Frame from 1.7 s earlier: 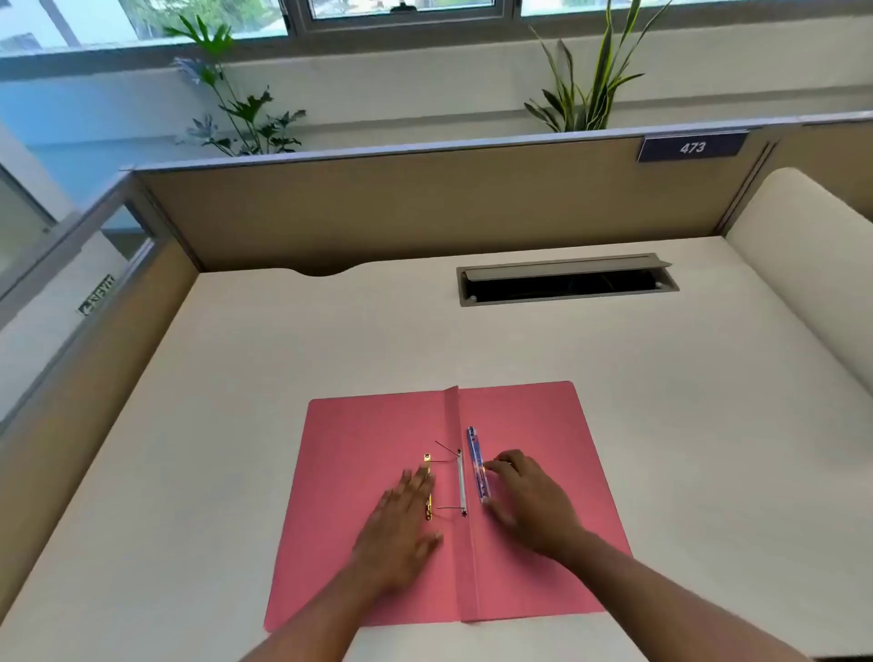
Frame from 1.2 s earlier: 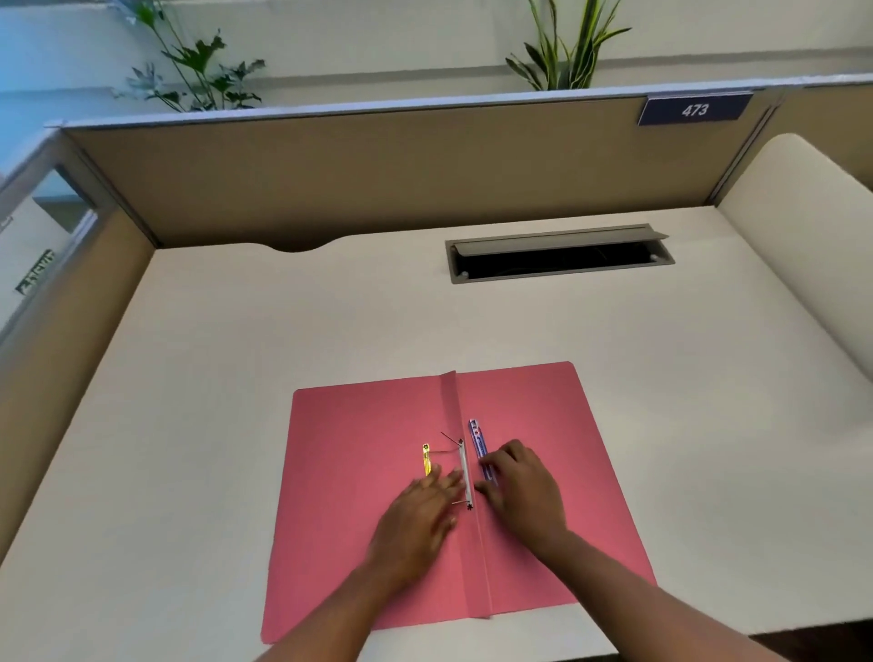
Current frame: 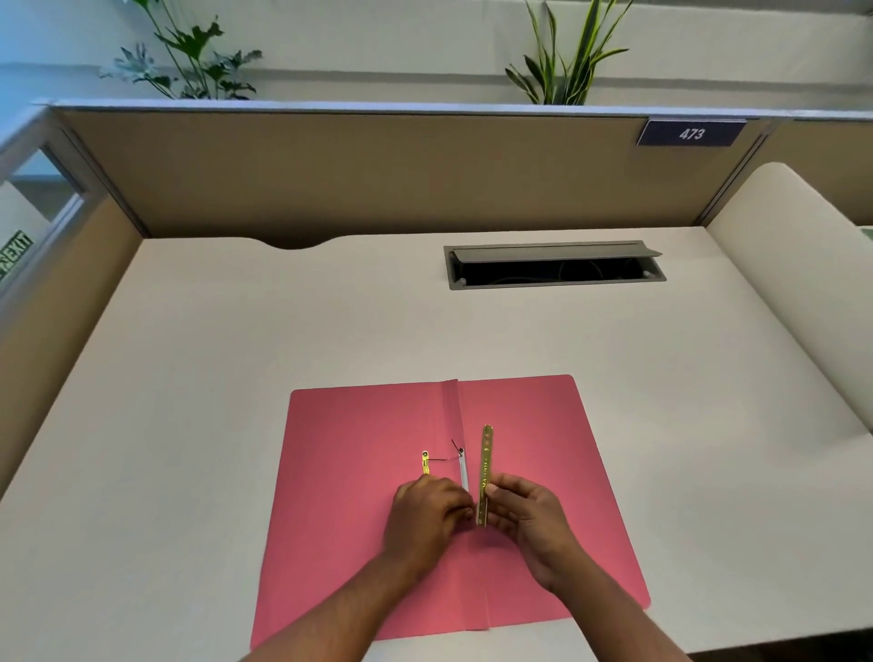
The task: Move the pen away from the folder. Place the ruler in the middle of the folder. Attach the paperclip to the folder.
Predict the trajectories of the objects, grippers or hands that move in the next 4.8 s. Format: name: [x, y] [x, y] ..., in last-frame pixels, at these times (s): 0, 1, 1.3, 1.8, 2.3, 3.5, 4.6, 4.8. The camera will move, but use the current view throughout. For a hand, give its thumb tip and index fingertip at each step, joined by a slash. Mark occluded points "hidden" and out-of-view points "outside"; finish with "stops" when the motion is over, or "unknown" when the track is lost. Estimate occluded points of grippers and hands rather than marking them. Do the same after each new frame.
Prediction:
gold metal fastener bar: [484, 475] [481, 478] [478, 478] [477, 479] [476, 481] [468, 478] stops
left hand: [473, 509]/[474, 500] [476, 510]/[476, 499] [476, 508]/[478, 497] [476, 507]/[476, 497] [465, 509]/[473, 498] [456, 452]/[469, 450] [467, 505]/[474, 476] [467, 507]/[473, 476]
right hand: [485, 494]/[483, 484] [485, 495]/[479, 489] [483, 495]/[477, 489] [481, 495]/[475, 488] [479, 494]/[474, 489] [476, 492]/[472, 485] [469, 493]/[475, 499] [469, 494]/[478, 502]

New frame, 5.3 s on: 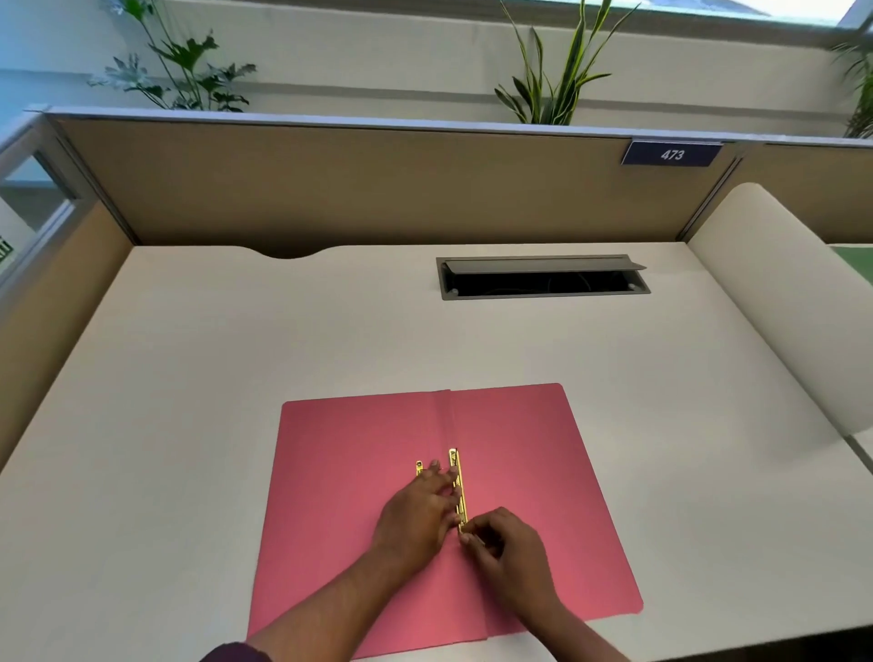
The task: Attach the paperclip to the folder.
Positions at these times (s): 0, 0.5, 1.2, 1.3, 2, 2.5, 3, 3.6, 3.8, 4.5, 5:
left hand: [455, 509]/[465, 486] [456, 512]/[464, 489] [457, 512]/[462, 497] [456, 511]/[462, 496] [458, 508]/[462, 494] [454, 510]/[463, 482] [451, 504]/[460, 470] [451, 516]/[460, 489] [452, 508]/[460, 481] [442, 556]/[456, 509] [404, 525]/[392, 476]
right hand: [464, 543]/[466, 536] [476, 537]/[470, 524] [465, 539]/[465, 538] [465, 540]/[465, 540] [464, 561]/[459, 551] [481, 481]/[472, 453] [452, 456]/[445, 454] [453, 453]/[455, 448] [448, 449]/[458, 439] [475, 513]/[473, 479] [498, 508]/[495, 475]

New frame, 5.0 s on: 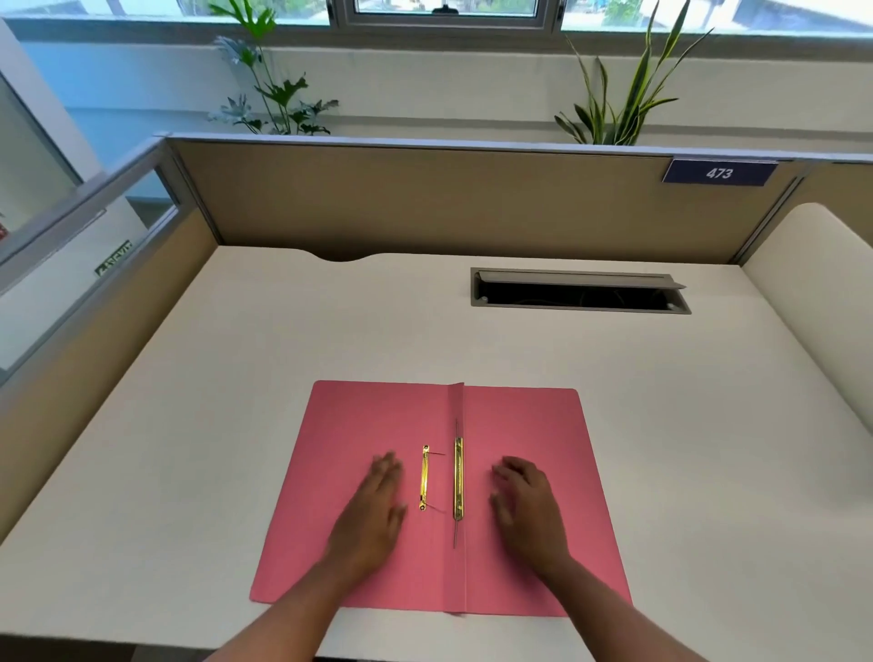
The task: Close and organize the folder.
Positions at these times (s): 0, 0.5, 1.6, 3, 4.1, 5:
pink file folder: [445, 500] [448, 496] [486, 491] [536, 504] [430, 349] [416, 319]
left hand: [403, 500]/[397, 455] [338, 506]/[281, 475] [387, 422]/[417, 454] [475, 505]/[461, 494] [368, 337]/[372, 328] [367, 306]/[354, 292]
right hand: [496, 501]/[497, 471] [526, 501]/[587, 480] [577, 494]/[599, 490] [608, 495]/[601, 485] [477, 335]/[477, 333] [452, 301]/[466, 302]

